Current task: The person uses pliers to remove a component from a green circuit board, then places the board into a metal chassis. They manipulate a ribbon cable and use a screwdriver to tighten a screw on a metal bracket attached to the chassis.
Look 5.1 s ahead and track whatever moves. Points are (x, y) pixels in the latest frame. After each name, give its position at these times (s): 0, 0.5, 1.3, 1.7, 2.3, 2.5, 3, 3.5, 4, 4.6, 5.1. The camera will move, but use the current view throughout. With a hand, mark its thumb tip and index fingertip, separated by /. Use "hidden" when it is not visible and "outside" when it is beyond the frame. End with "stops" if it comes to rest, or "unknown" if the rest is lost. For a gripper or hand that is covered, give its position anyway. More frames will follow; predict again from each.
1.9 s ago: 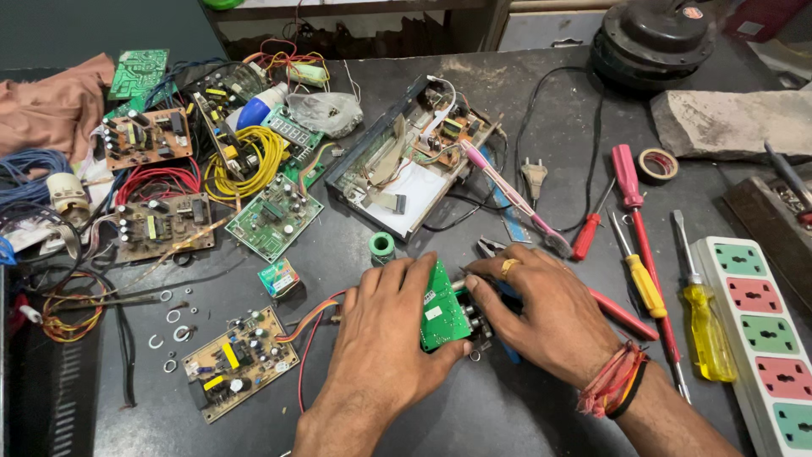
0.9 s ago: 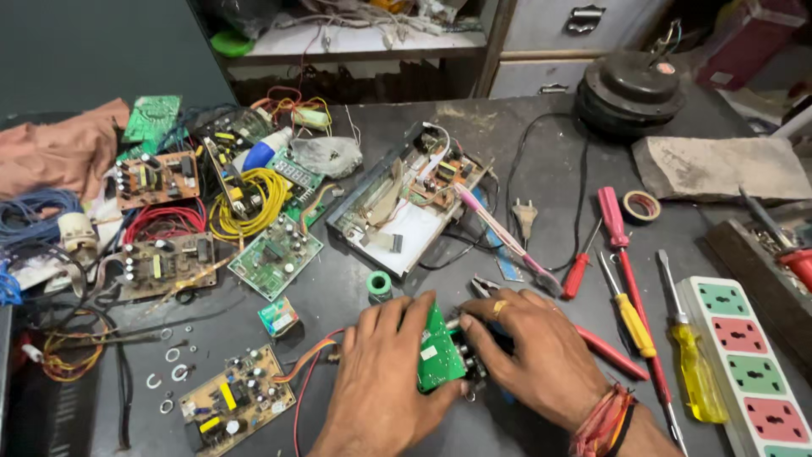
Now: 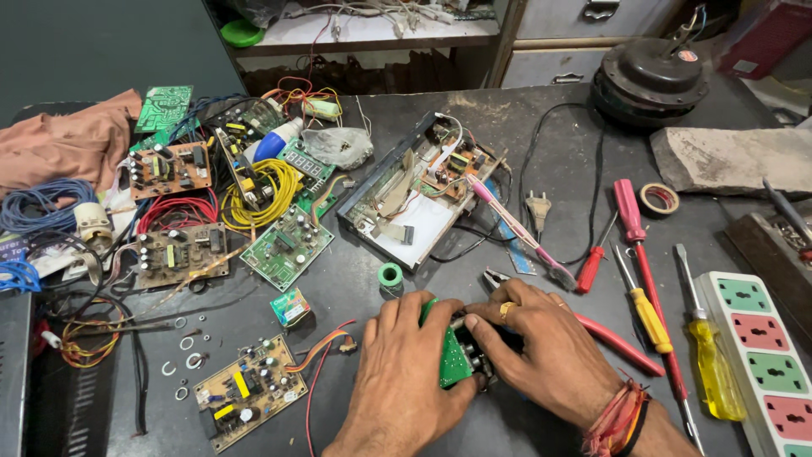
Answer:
green circuit board with AV sockets: (452, 349) (451, 346) (452, 345) (453, 345) (447, 343) (442, 343) (398, 329) (398, 328) (397, 323) (363, 277) (326, 262)
red-handled pliers: (577, 322) (545, 303) (610, 308) (640, 296) (636, 284) stops
blue-handled wire cutters: (506, 348) (506, 348) (506, 348) (506, 348) (506, 348) (506, 344) (499, 342) (607, 310) (661, 313) stops
pink toothbrush: (520, 230) (520, 230) (521, 225) (528, 224) (607, 238) (616, 246) stops
green-handled screwdriver: hidden (481, 317) (481, 317) (481, 317) (481, 317) (481, 317) (449, 326) (556, 280) stops
black power cord with plug: (538, 209) (538, 209) (538, 209) (538, 209) (543, 245) (551, 241) stops
left hand: (472, 387)/(456, 298) (476, 378)/(456, 302) (478, 379)/(461, 302) (481, 379)/(464, 303) (475, 375)/(460, 299) (456, 377)/(451, 295) (422, 354)/(406, 275) (414, 360)/(407, 279) (418, 354)/(394, 250) (400, 290)/(334, 210) (375, 266)/(281, 202)
right hand: (473, 326)/(463, 307) (504, 307)/(498, 291) (593, 333)/(604, 293) (615, 293)/(660, 274) (608, 279)/(646, 249) (494, 368)/(495, 301) (467, 339)/(462, 315) (566, 302)/(591, 267) (486, 395)/(481, 380) (401, 393)/(389, 355) (417, 229)/(448, 221)

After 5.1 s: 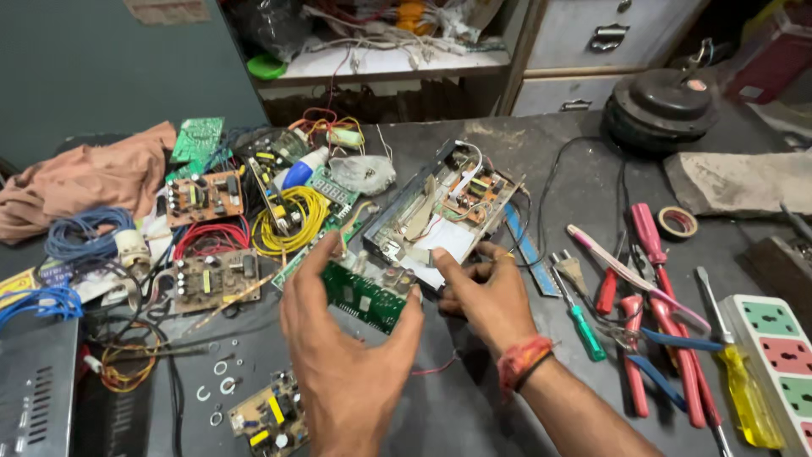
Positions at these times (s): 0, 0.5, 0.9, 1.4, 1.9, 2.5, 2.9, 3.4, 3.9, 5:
green circuit board with AV sockets: (365, 291) (305, 273) (408, 288) (518, 338) (505, 339) (491, 319) (500, 309) (537, 299) (544, 340) (516, 371)
open metal set-top box chassis: (444, 213) (511, 255) (483, 318) (508, 309) (508, 309) (508, 309) (508, 309) (511, 319) (511, 322) (501, 322)
left hand: (410, 294)/(326, 235) (360, 267)/(249, 234) (455, 315)/(372, 228) (559, 401)/(502, 263) (530, 383)/(501, 259) (470, 352)/(488, 317) (479, 344)/(483, 292) (507, 391)/(501, 377) (468, 332)/(471, 332) (458, 334)/(445, 317)
right hand: (443, 257)/(470, 249) (570, 329)/(576, 286) (547, 379)/(549, 333) (555, 333)/(525, 317) (527, 363)/(517, 323) (554, 307)/(548, 304) (547, 320)/(527, 303) (579, 307)/(559, 298) (589, 329)/(563, 318) (542, 356)/(524, 344)

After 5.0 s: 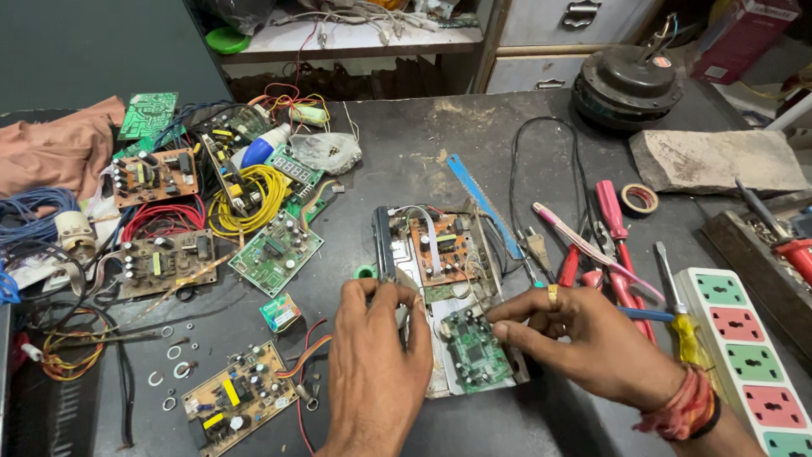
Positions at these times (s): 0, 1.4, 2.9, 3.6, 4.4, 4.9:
green circuit board with AV sockets: (475, 349) (462, 346) (461, 343) (459, 343) (474, 344) (461, 321)
open metal set-top box chassis: (450, 301) (441, 299) (440, 300) (438, 299) (437, 298) (424, 300)
left hand: (416, 313)/(403, 297) (473, 384)/(437, 312) (472, 382)/(441, 311) (469, 384)/(440, 306) (488, 382)/(449, 295) (530, 386)/(489, 335)
right hand: (500, 333)/(484, 322) (504, 321)/(493, 306) (515, 307)/(508, 313) (513, 312)/(509, 312) (487, 312)/(496, 308) (496, 312)/(499, 302)

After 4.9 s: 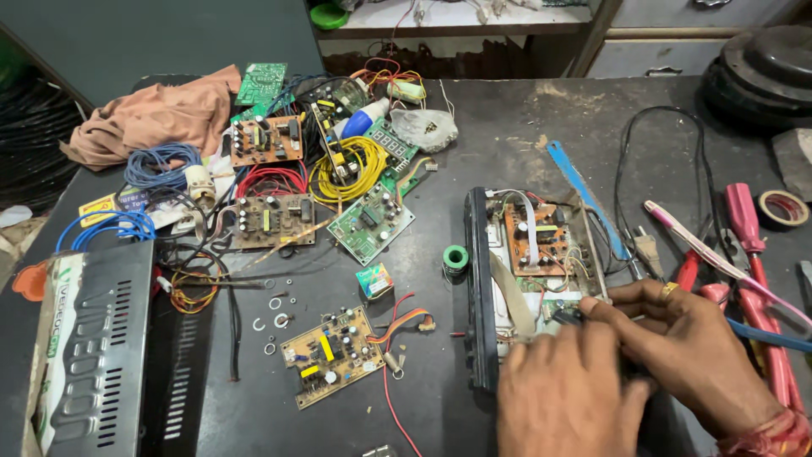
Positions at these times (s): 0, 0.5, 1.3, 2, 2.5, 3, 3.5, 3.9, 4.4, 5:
open metal set-top box chassis: (538, 287) (540, 279) (536, 267) (540, 257) (529, 247) (529, 248) (529, 250) (553, 249) (546, 238) (558, 243)
left hand: (645, 401)/(598, 337) (619, 391)/(573, 310) (596, 354)/(577, 314) (540, 294)/(524, 295) (561, 311)/(540, 298) (562, 330)/(537, 300) (600, 349)/(575, 298) (607, 327)/(590, 273) (564, 298)/(554, 260) (575, 309)/(572, 269)
right hand: (603, 315)/(604, 305) (600, 302)/(602, 309) (608, 297)/(609, 308) (396, 363)/(394, 332) (338, 305)/(334, 293) (350, 285)/(350, 270) (631, 290)/(627, 274) (643, 302)/(630, 284) (627, 295)/(616, 273) (626, 297)/(615, 279)

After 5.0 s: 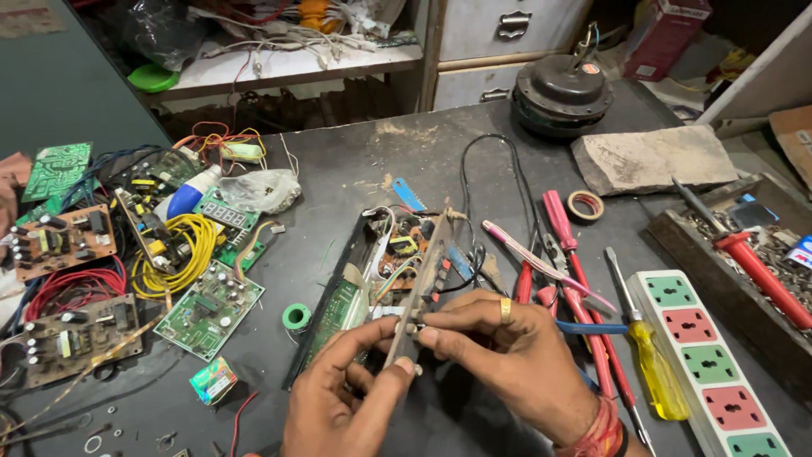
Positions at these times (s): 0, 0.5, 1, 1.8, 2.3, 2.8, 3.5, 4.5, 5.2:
open metal set-top box chassis: (374, 302) (372, 313) (378, 321) (374, 314) (367, 321) (335, 341) (380, 313) (372, 316) (360, 312)
small metal fastener: (415, 329) hidden hidden hidden hidden hidden (385, 336) (368, 347) (362, 344)
left hand: (403, 365)/(399, 321) (412, 386)/(397, 333) (440, 400)/(416, 359) (417, 400)/(389, 361) (420, 403)/(389, 361) (372, 380)/(359, 349) (358, 345)/(364, 331) (347, 340)/(356, 319) (340, 341)/(351, 324)
right hand: (440, 342)/(429, 326) (454, 335)/(442, 322) (392, 392)/(383, 370) outside outside/(244, 438) (464, 352)/(456, 326) (408, 352)/(401, 308) (400, 352)/(380, 287) (391, 349)/(384, 285)

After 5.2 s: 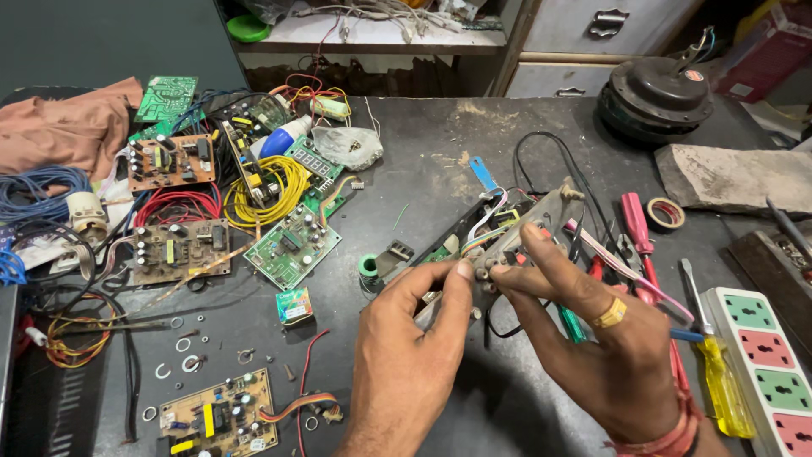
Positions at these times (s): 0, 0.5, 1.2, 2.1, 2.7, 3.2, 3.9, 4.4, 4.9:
small metal fastener: (488, 277) (489, 278) (492, 278) (493, 286) (494, 290) (494, 288) (494, 285) (495, 284) (502, 292)
left hand: (462, 272)/(462, 264) (463, 271)/(462, 264) (464, 271)/(463, 270) (469, 276)/(464, 268) (470, 277)/(466, 270) (471, 277)/(466, 269) (469, 276)/(464, 270) (471, 276)/(464, 276) (484, 288)/(475, 288)
right hand: (507, 290)/(534, 219) (506, 292)/(537, 235) (508, 292)/(540, 235) (518, 299)/(532, 218) (516, 298)/(524, 222) (518, 304)/(525, 237) (508, 299)/(530, 250) (513, 302)/(535, 230) (517, 312)/(541, 230)

